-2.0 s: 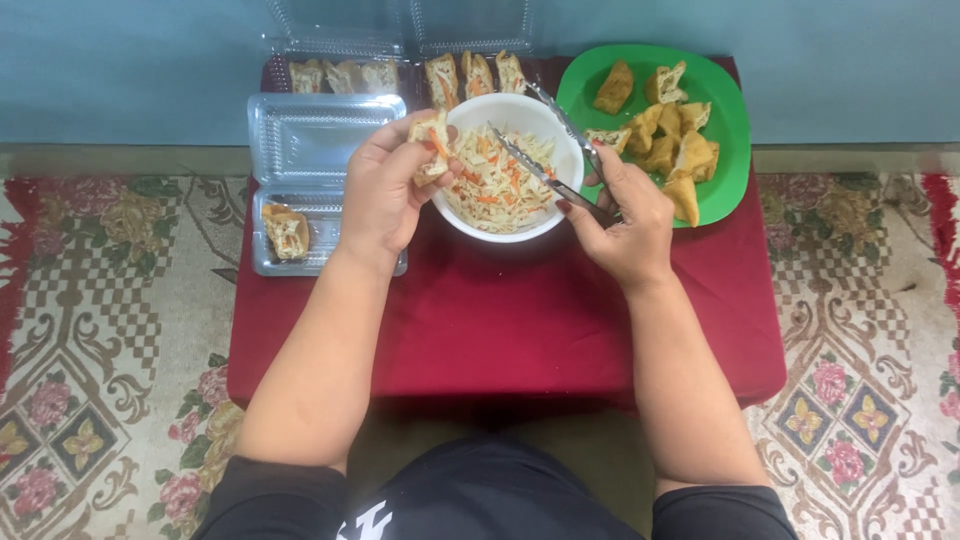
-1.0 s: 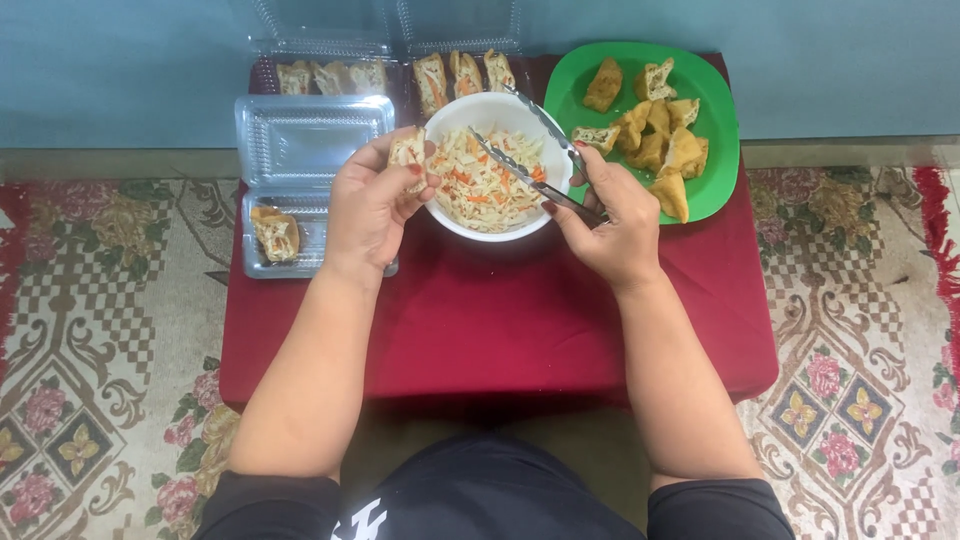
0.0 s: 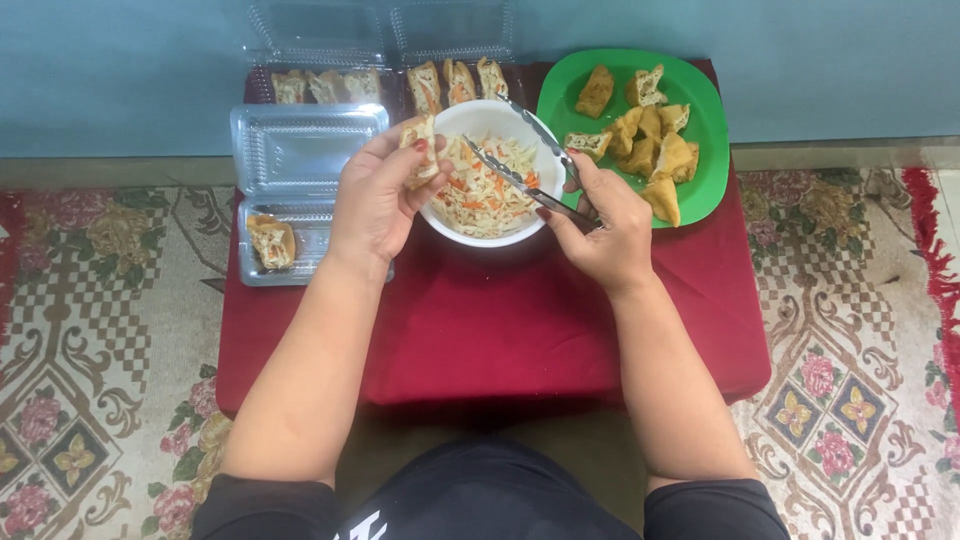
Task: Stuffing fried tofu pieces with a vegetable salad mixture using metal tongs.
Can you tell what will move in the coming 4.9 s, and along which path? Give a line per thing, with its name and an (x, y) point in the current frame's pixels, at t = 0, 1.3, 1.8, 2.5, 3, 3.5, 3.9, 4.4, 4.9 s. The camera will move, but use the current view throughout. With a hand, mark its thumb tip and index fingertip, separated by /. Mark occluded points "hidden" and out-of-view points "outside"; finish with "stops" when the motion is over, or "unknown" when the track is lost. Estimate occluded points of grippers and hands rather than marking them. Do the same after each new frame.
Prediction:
metal tongs: (549, 180) (553, 182) (560, 175) (553, 179) (566, 158) (524, 178) (556, 173) (532, 154) (528, 162)
stuffed fried tofu piece: (418, 150) (419, 160) (416, 163) (412, 165) (414, 152) (414, 127) (406, 136) stops
left hand: (419, 147)/(417, 125) (407, 168)/(416, 128) (406, 157)/(414, 132) (407, 156)/(409, 133) (395, 144)/(406, 121) (397, 112)/(407, 96) (402, 136)/(396, 109) stops
right hand: (539, 202)/(570, 152) (546, 205)/(576, 156) (550, 204)/(581, 156) (576, 202)/(571, 171) (616, 183)/(587, 139) (567, 190)/(560, 182) (615, 195)/(581, 165) (578, 177)/(566, 145) (571, 177)/(553, 161)

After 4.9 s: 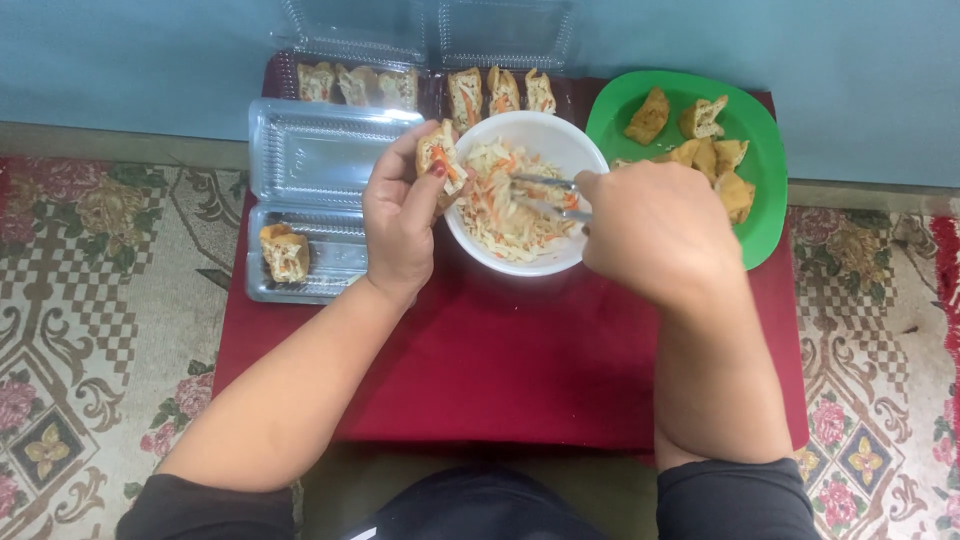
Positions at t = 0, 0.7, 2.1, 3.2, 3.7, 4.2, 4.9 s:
metal tongs: (566, 198) (549, 184) (608, 186) (605, 186) (615, 192) (630, 188) (612, 195)
left hand: (438, 165)/(434, 125) (438, 168)/(434, 127) (439, 174)/(434, 132) (437, 179)/(434, 131) (439, 182)/(434, 127) (437, 182)/(432, 127) (456, 205)/(430, 120)
right hand: (612, 221)/(592, 198) (592, 209)/(587, 189) (650, 240)/(651, 180) (658, 230)/(651, 169) (667, 241)/(660, 178) (682, 235)/(672, 173) (674, 236)/(650, 187)

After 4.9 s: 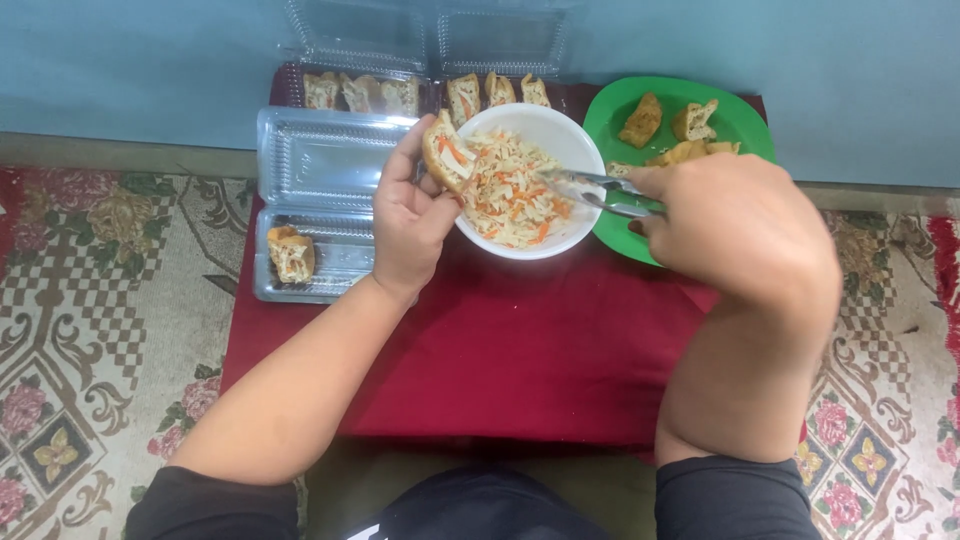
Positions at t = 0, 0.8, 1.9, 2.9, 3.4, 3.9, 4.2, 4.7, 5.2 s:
metal tongs: (606, 192) (547, 184) (592, 203) (590, 201) (567, 227) (561, 232) (584, 207) (554, 182) (557, 181)
stuffed fried tofu piece: (449, 154) (448, 155) (448, 174) (449, 171) (449, 167) (452, 164) stops
left hand: (455, 204)/(430, 122) (462, 205)/(432, 129) (447, 184)/(447, 149) (449, 184)/(446, 142) (450, 178)/(448, 140) (446, 167)/(444, 133) (441, 175)/(445, 133) (435, 174)/(445, 134) (432, 170)/(449, 135)
right hand: (666, 230)/(643, 184) (598, 223)/(596, 193) (659, 242)/(622, 180) (651, 245)/(625, 192) (624, 254)/(607, 216) (618, 253)/(603, 238) (654, 236)/(621, 208) (614, 219)/(599, 182) (615, 224)/(603, 168)

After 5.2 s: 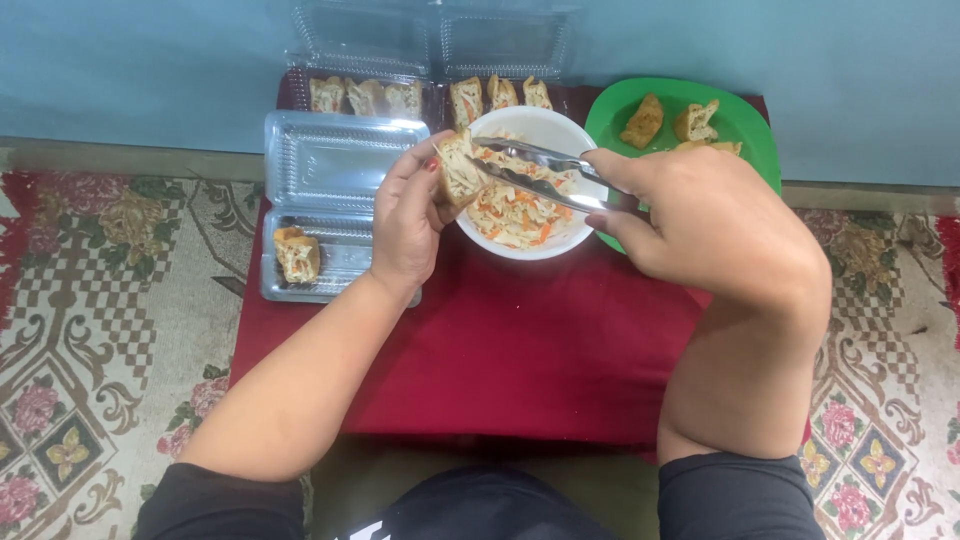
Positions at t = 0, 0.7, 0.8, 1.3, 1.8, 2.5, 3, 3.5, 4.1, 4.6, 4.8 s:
metal tongs: (555, 179) (566, 174) (567, 174) (569, 178) (563, 183) (549, 196) (556, 193) (550, 209) (546, 201) (558, 200) (564, 198)
left hand: (433, 170)/(449, 135) (446, 181)/(450, 139) (442, 184)/(449, 138) (441, 182)/(449, 138) (443, 176)/(455, 137) (455, 187)/(460, 137) (448, 179)/(456, 137) (446, 194)/(457, 137) (443, 189)/(460, 134) (479, 211)/(462, 134) (476, 219)/(461, 134)
right hand: (613, 221)/(601, 165) (622, 222)/(622, 179) (623, 223)/(624, 183) (626, 222)/(629, 186) (629, 233)/(618, 182) (607, 231)/(595, 186) (633, 240)/(605, 191) (636, 251)/(616, 220) (606, 235)/(596, 178) (633, 244)/(609, 195) (628, 246)/(611, 184)

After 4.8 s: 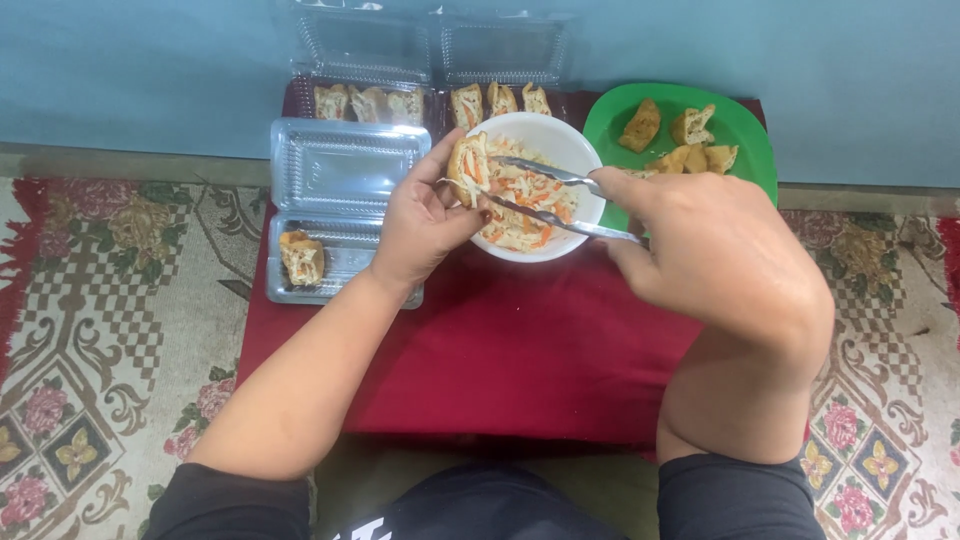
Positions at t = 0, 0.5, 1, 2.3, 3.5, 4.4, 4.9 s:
metal tongs: (564, 199) (568, 196) (561, 202) (584, 182) (556, 228) (545, 230) (527, 220)
stuffed fried tofu piece: (470, 166) (468, 169) (467, 170) (478, 160) (423, 189) (430, 185) (440, 187)
left hand: (477, 220)/(462, 136) (478, 208)/(466, 141) (474, 207)/(465, 141) (483, 198)/(462, 127) (438, 211)/(392, 140) (442, 208)/(418, 163) (449, 216)/(429, 166)
right hand: (629, 247)/(611, 185) (635, 249)/(622, 173) (634, 251)/(612, 178) (641, 241)/(637, 168) (605, 259)/(585, 218) (594, 258)/(572, 233) (591, 260)/(564, 220)

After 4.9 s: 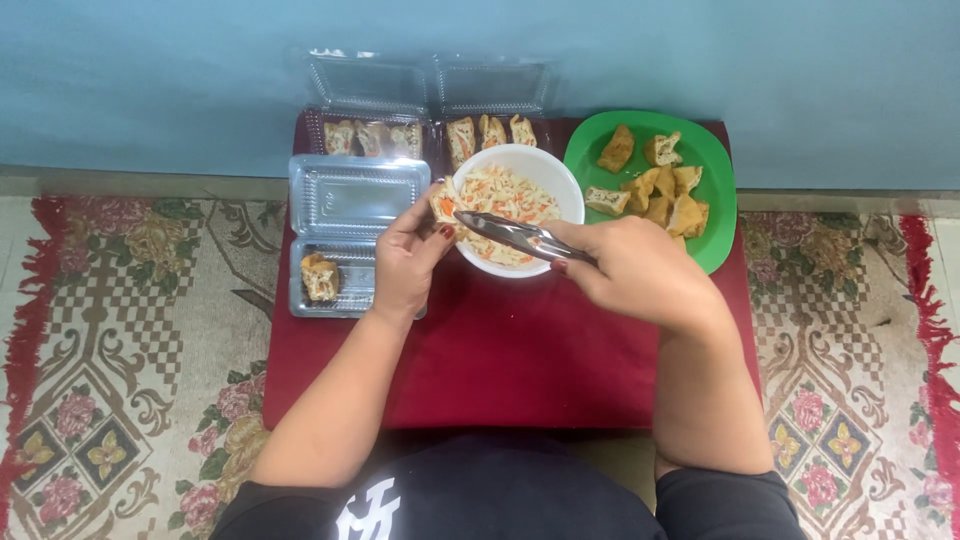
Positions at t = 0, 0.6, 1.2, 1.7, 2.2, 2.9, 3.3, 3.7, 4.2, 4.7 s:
metal tongs: (521, 235) (520, 218) (550, 235) (570, 241) (573, 239) (551, 237) (530, 240) (546, 231) (528, 229) (552, 223)
left hand: (454, 230)/(436, 187) (448, 227)/(438, 191) (445, 223)/(435, 194) (453, 223)/(441, 196) (457, 229)/(445, 205) (446, 203)/(428, 177) (452, 210)/(433, 184) (422, 197)/(433, 181) (452, 222)/(443, 183) (452, 221)/(442, 187)
right hand: (573, 268)/(551, 234) (567, 257)/(553, 215) (590, 277)/(579, 230) (612, 288)/(602, 240) (609, 284)/(602, 238) (593, 264)/(578, 226) (567, 261)/(553, 232) (585, 259)/(567, 227) (569, 262)/(549, 219) (589, 268)/(583, 222)

